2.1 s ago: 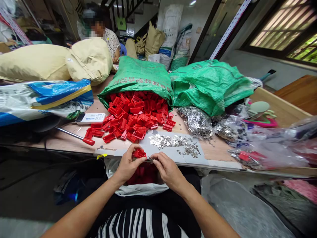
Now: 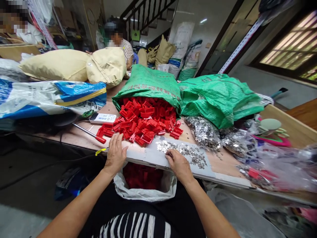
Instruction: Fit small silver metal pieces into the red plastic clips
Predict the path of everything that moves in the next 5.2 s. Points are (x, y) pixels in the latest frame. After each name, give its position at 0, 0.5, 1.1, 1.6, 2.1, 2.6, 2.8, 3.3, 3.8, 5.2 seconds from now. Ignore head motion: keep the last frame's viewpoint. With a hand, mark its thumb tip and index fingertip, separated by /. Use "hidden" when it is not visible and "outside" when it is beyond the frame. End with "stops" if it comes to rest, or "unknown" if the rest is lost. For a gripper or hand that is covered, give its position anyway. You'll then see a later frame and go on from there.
red plastic clip: (120, 140) (121, 140) (143, 167) (150, 186) (154, 175) (154, 174) (154, 173) (154, 176) (155, 178) (157, 181)
small yellow-handled pick tool: (168, 154) (171, 154) (170, 156) (200, 159) (191, 163) (187, 169) (177, 175) (166, 177) (169, 176) (167, 178)
small silver metal piece: hidden hidden hidden hidden hidden (178, 166) (165, 172) (160, 175) hidden hidden
left hand: (126, 146)/(124, 134) (123, 144)/(122, 134) (145, 166)/(141, 156) (156, 183)/(153, 176) (159, 181)/(157, 166) (158, 180)/(155, 168) (157, 179)/(157, 166) (157, 181)/(158, 169) (158, 182)/(158, 170) (160, 187)/(160, 176)
right hand: (168, 155)/(166, 155) (169, 157)/(168, 157) (169, 157)/(167, 157) (192, 157)/(191, 158) (188, 163)/(187, 163) (180, 165)/(179, 167) (169, 174)/(168, 174) (163, 177)/(159, 177) (165, 177)/(161, 177) (164, 183)/(162, 178)

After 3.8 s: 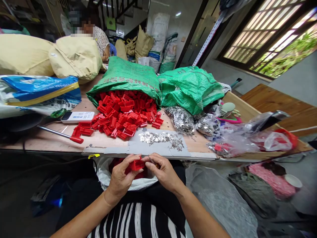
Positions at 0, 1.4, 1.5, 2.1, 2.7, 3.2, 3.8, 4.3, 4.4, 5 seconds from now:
red plastic clip: (137, 165) (139, 168) (138, 166) (131, 159) (133, 155) (135, 154) (136, 155) (133, 149) stops
small yellow-handled pick tool: (150, 161) (149, 163) (149, 161) (152, 140) (153, 149) (147, 158) (150, 154) (144, 152) (143, 153) (139, 154)
small silver metal piece: hidden hidden hidden hidden (145, 149) (140, 159) (143, 154) (139, 153) (138, 153) hidden
left hand: (140, 169)/(140, 158) (143, 172)/(142, 163) (141, 169)/(140, 161) (136, 162)/(133, 155) (133, 156)/(132, 145) (136, 156)/(135, 144) (138, 158)/(137, 148) (135, 153)/(138, 144) stops
right hand: (146, 162)/(143, 164) (146, 168)/(145, 165) (145, 164)/(144, 162) (151, 141)/(150, 141) (147, 150)/(144, 149) (142, 161)/(138, 161) (146, 156)/(143, 153) (144, 155)/(140, 152) (143, 155)/(140, 153) (142, 154)/(138, 154)

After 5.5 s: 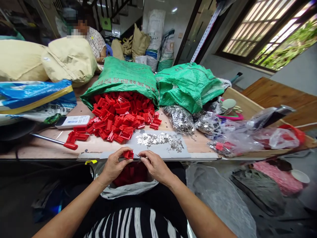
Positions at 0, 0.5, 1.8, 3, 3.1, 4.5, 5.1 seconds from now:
red plastic clip: (128, 155) (129, 161) hidden hidden hidden hidden hidden
small yellow-handled pick tool: (142, 157) (138, 162) (130, 145) (157, 147) (161, 144) (167, 148) (167, 150)
left hand: (132, 159)/(132, 150) (127, 156)/(129, 157) (120, 160)/(120, 157) (123, 163)/(127, 157) (123, 163)/(126, 156) (126, 165)/(127, 155) (131, 165)/(124, 154)
right hand: (142, 158)/(138, 156) (138, 168)/(131, 156) (130, 147)/(127, 138) (154, 149)/(153, 147) (159, 144)/(158, 144) (166, 150)/(164, 150) (161, 149)/(161, 149)

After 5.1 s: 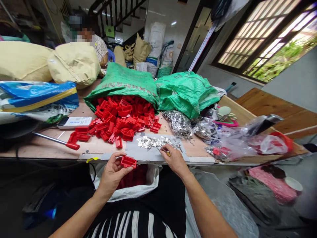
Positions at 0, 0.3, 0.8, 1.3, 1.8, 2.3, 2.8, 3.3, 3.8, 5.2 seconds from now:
red plastic clip: (129, 162) (130, 164) (130, 169) (132, 172) (131, 170) (132, 170) (132, 170) (133, 171) (133, 172) (142, 186)
small yellow-handled pick tool: (167, 153) (153, 161) (145, 162) (142, 165) (147, 164) (144, 163) (145, 162) (144, 164) (146, 162) (155, 182)
small silver metal piece: (160, 150) (143, 159) (137, 162) hidden hidden hidden hidden hidden hidden hidden
left hand: (132, 167)/(125, 155) (134, 169)/(129, 157) (130, 163)/(134, 162) (132, 165)/(137, 168) (131, 164)/(137, 162) (131, 163)/(133, 163) (131, 163)/(134, 163) (131, 163)/(133, 165) (132, 165)/(133, 166) (140, 192)/(145, 180)
right hand: (161, 151)/(160, 152) (146, 160)/(146, 161) (140, 164)/(135, 162) (139, 168)/(134, 167) (141, 167)/(137, 165) (139, 164)/(139, 166) (141, 163)/(142, 165) (140, 165)/(141, 167) (139, 166)/(141, 165) (147, 188)/(149, 180)

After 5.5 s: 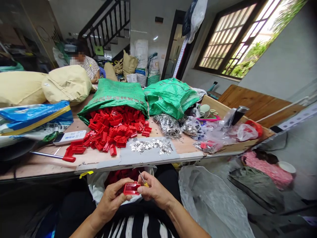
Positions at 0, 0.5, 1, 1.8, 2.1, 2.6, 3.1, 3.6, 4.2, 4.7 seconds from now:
red plastic clip: (132, 188) (128, 180) (125, 177) (124, 172) (122, 174) (124, 175) (125, 166) (127, 157) stops
small yellow-handled pick tool: (145, 182) (147, 155) (144, 150) (138, 165) (137, 170) (137, 172) (138, 162) (138, 159) (135, 160) (138, 157)
small silver metal piece: hidden hidden hidden (131, 167) (130, 173) (131, 177) (132, 165) (133, 160) hidden hidden
left hand: (132, 194)/(135, 184) (128, 186)/(129, 175) (126, 183)/(126, 171) (124, 172)/(124, 160) (121, 173)/(123, 162) (123, 175)/(126, 163) (129, 171)/(127, 162) (130, 161)/(132, 152) (131, 162)/(132, 154) (129, 162)/(129, 155)
right hand: (139, 191)/(141, 183) (145, 156)/(144, 156) (142, 153)/(143, 153) (131, 168)/(132, 169) (130, 175)/(131, 176) (130, 180)/(133, 176) (134, 165)/(133, 164) (137, 161)/(134, 160) (136, 161)/(134, 162) (138, 159)/(134, 158)

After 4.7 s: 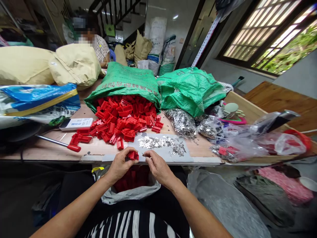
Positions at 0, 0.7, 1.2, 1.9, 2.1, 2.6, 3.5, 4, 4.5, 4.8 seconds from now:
red plastic clip: (133, 155) (129, 166) (123, 182) hidden hidden hidden hidden hidden hidden hidden
red plastic clip: (120, 143) (120, 143) (120, 143) (118, 150) (120, 166) (130, 169) (129, 170) (132, 165) (131, 168) (132, 170)
small yellow-handled pick tool: (147, 156) (138, 165) (136, 162) (123, 151) (130, 163) (168, 146) (172, 153) (165, 153) (146, 166) (143, 167)
small silver metal piece: hidden hidden hidden hidden hidden hidden (160, 153) (159, 153) (140, 166) hidden
left hand: (137, 161)/(137, 152) (127, 159)/(131, 160) (129, 167)/(128, 166) (118, 165)/(114, 158) (123, 170)/(122, 159) (132, 174)/(130, 166) (132, 175)/(129, 166) (134, 172)/(131, 161) (136, 173)/(135, 163) (135, 174)/(134, 164)
right hand: (147, 159)/(142, 157) (136, 169)/(130, 161) (140, 162)/(134, 161) (120, 153)/(122, 153) (124, 166)/(124, 168) (167, 147)/(166, 145) (166, 154)/(164, 152) (162, 153)/(160, 153) (142, 168)/(140, 168) (141, 170)/(138, 170)

